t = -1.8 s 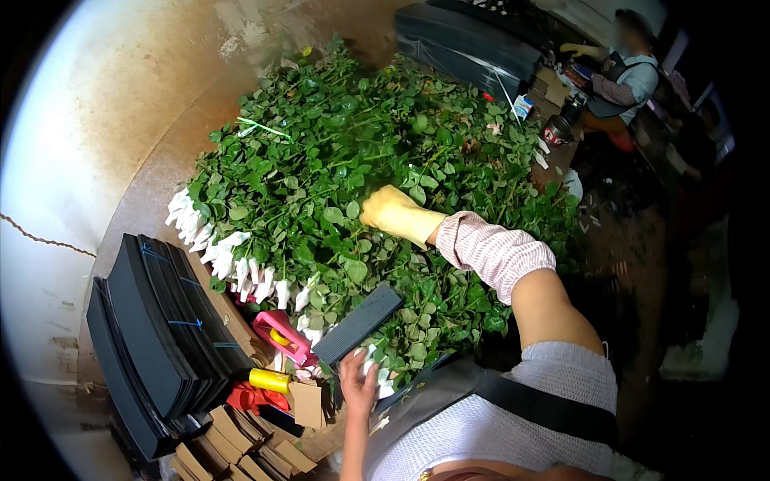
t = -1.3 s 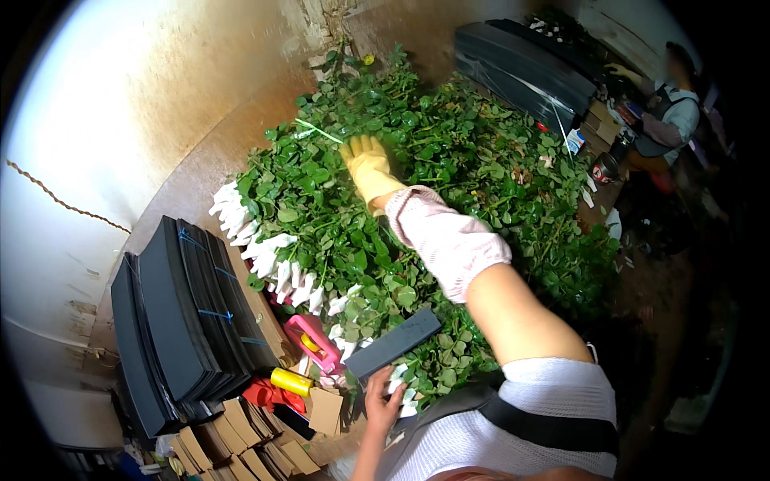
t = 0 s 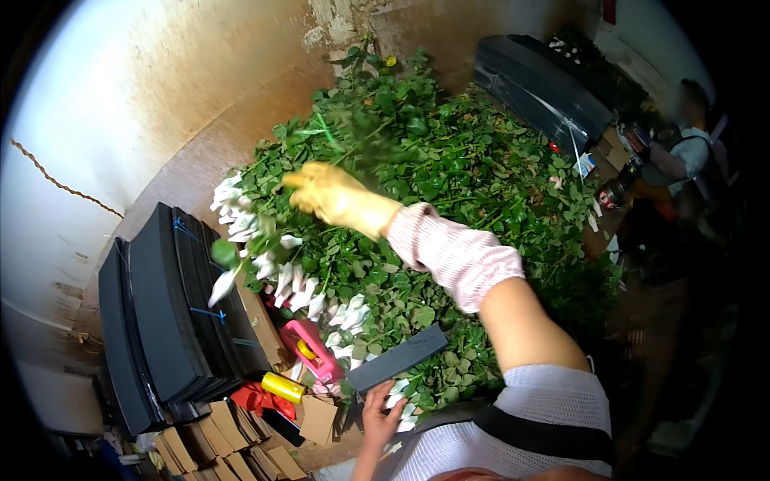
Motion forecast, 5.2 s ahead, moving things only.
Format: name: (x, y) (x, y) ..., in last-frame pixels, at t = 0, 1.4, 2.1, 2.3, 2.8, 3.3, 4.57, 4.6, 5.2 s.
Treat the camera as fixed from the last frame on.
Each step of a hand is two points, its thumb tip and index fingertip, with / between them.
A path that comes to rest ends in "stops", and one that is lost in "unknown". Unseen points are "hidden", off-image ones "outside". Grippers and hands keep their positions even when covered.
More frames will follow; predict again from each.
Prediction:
pale pink long-stemmed rose: (283, 216) (412, 367) (403, 370) (406, 366) (400, 377) (404, 371) (396, 384) stops
white mesh bud sleeve: (224, 285) (384, 367) (373, 379) (369, 390) (350, 410) (324, 414) (402, 446) (401, 446) hidden
white mesh bud sleeve: hidden (397, 388) (397, 388) (397, 388) (397, 388) (353, 421) hidden hidden hidden
left hand: (405, 400)/(393, 383) (392, 374)/(378, 367) (378, 376)/(378, 380) (376, 379)/(382, 384) (360, 399)/(358, 404) (337, 402)/(342, 402) (388, 414)/(396, 418) (380, 419)/(389, 423) (410, 410)/(374, 390)
right hand: (312, 207)/(298, 198) (412, 362)/(415, 352) (414, 366)/(419, 353) (414, 362)/(420, 350) (415, 377)/(416, 354) (417, 373)/(417, 355) (436, 402)/(434, 397) stops

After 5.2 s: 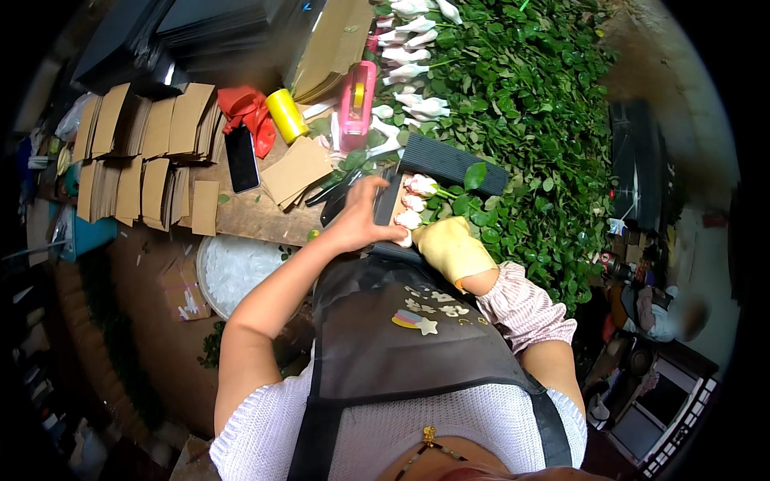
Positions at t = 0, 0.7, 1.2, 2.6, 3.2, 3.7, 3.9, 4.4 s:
pale pink long-stemmed rose: (437, 190) (437, 190) (437, 190) (437, 190) (437, 190) (437, 190) (437, 190) (416, 193)
pale pink long-stemmed rose: (414, 203) (414, 203) (425, 204) (453, 222) (415, 195) (408, 207) (409, 207) (396, 202)
left hand: (396, 233)/(381, 186) (410, 236)/(404, 189) (412, 230)/(406, 193) (406, 227)/(400, 188) (409, 225)/(395, 177) (412, 228)/(401, 192) (413, 219)/(403, 196) (394, 210)/(383, 180)
right hand: (427, 245)/(426, 242) (425, 229)/(429, 227) (435, 214)/(434, 202) (458, 232)/(456, 218) (431, 201)/(438, 189) (425, 216)/(431, 214) (427, 218)/(432, 218) (424, 207)/(420, 195)

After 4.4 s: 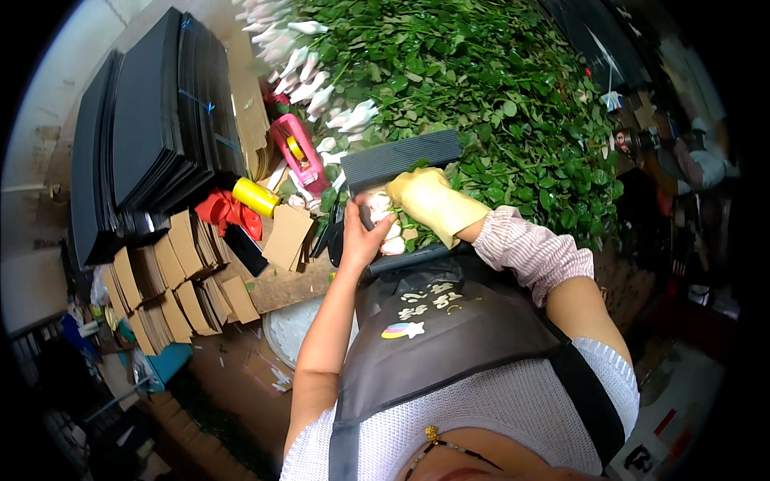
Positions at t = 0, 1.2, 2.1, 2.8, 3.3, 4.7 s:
pale pink long-stemmed rose: hidden hidden hidden (465, 51) (654, 319) (386, 187)
white mesh bud sleeve: hidden hidden hidden (387, 53) (569, 460) (542, 440)
left hand: (388, 219)/(365, 199) (372, 221)/(364, 212) (372, 222)/(367, 215) (380, 204)/(368, 200) (387, 198)/(375, 193) (381, 201)/(366, 200)
right hand: (409, 203)/(401, 193) (400, 39)/(400, 28) (390, 2)/outside (577, 59)/(570, 39) (655, 216)/(674, 173) (400, 199)/(392, 185)

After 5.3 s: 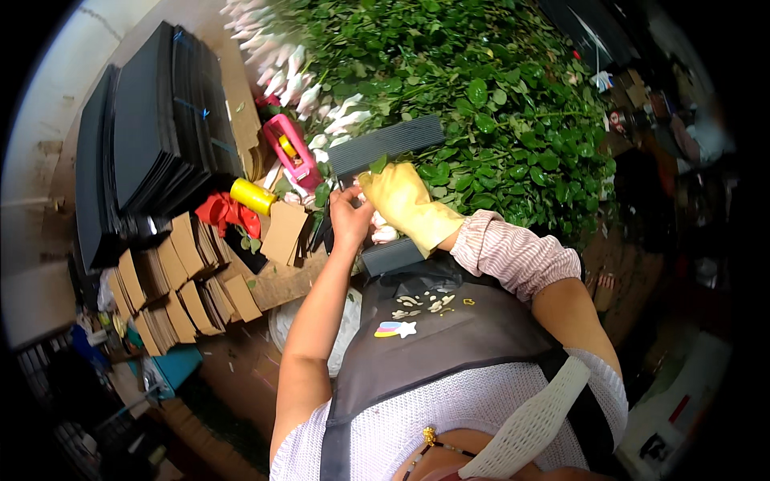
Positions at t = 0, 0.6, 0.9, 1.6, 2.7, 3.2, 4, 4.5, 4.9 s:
small brown cardboard divider: (284, 232) (284, 232) (284, 232) (280, 237) (389, 203) (393, 202) (387, 179) (369, 181) hidden
left hand: (375, 197)/(362, 193) (386, 208)/(370, 186) (390, 208)/(373, 185) (396, 189)/(383, 175) (369, 209)/(362, 189) (399, 240)/(384, 172) (383, 193)/(380, 180) (394, 224)/(400, 200) (387, 221)/(383, 213)
right hand: (379, 192)/(372, 178) (395, 221)/(392, 216) (390, 196)/(379, 188) (296, 232)/(289, 229) (395, 204)/(418, 211) (456, 253)/(475, 251) (409, 198)/(417, 187) (379, 148)/(368, 115) (408, 197)/(393, 186)

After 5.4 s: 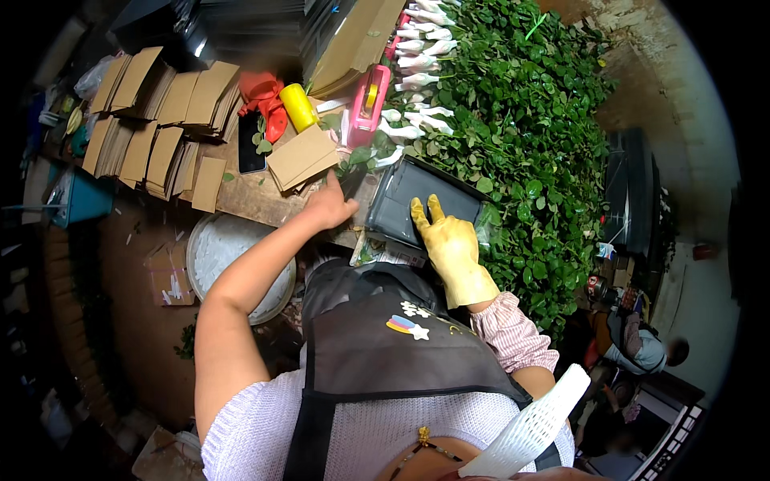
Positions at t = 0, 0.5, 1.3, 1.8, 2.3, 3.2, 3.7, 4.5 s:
black corrugated bouquet wrapper with roses: (427, 207) (426, 209) (416, 205) (418, 205) (425, 206) (455, 218) (445, 217) (463, 212)
black stapler: (349, 184) (373, 192) (361, 222) (369, 180) (382, 165) (481, 247) (456, 256) (436, 218)
left hand: (351, 204)/(336, 183) (346, 213)/(360, 191) (345, 217)/(345, 211) (357, 186)/(359, 182) (371, 151)/(373, 148) (419, 245)/(461, 193) (414, 240)/(447, 208) (413, 220)/(410, 173)
right hand: (440, 234)/(418, 201) (439, 235)/(418, 204) (447, 233)/(425, 203) (446, 232)/(425, 203) (439, 237)/(420, 206) (459, 257)/(483, 240) (446, 284)/(468, 268) (438, 252)/(458, 225)

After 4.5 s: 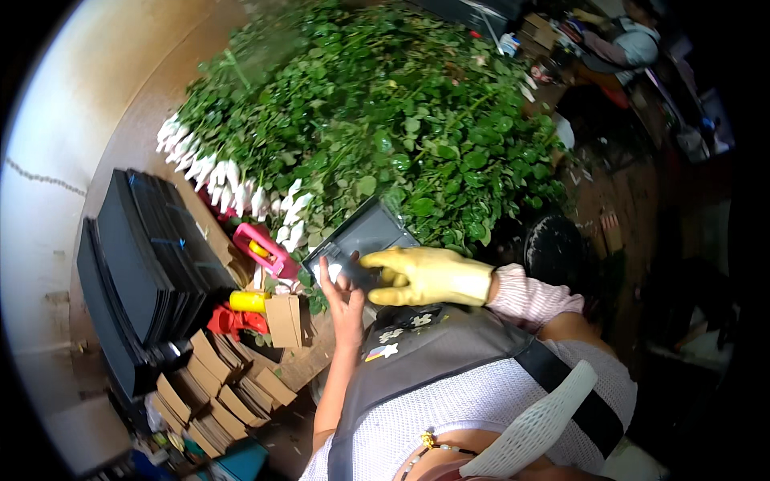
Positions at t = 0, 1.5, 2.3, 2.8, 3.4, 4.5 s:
black stapler: (357, 272) (310, 318) (310, 318) (310, 318) hidden hidden
left hand: (355, 285)/(323, 261) (352, 255)/(346, 265) (271, 268)/(283, 272) (285, 269)/(294, 276) (371, 176)/(364, 172) (332, 271)/(325, 260)
right hand: (384, 288)/(377, 249) (409, 246)/(397, 229) (340, 301)/(339, 296) (324, 317)/(331, 310) (423, 219)/(413, 232) (348, 322)/(340, 306)

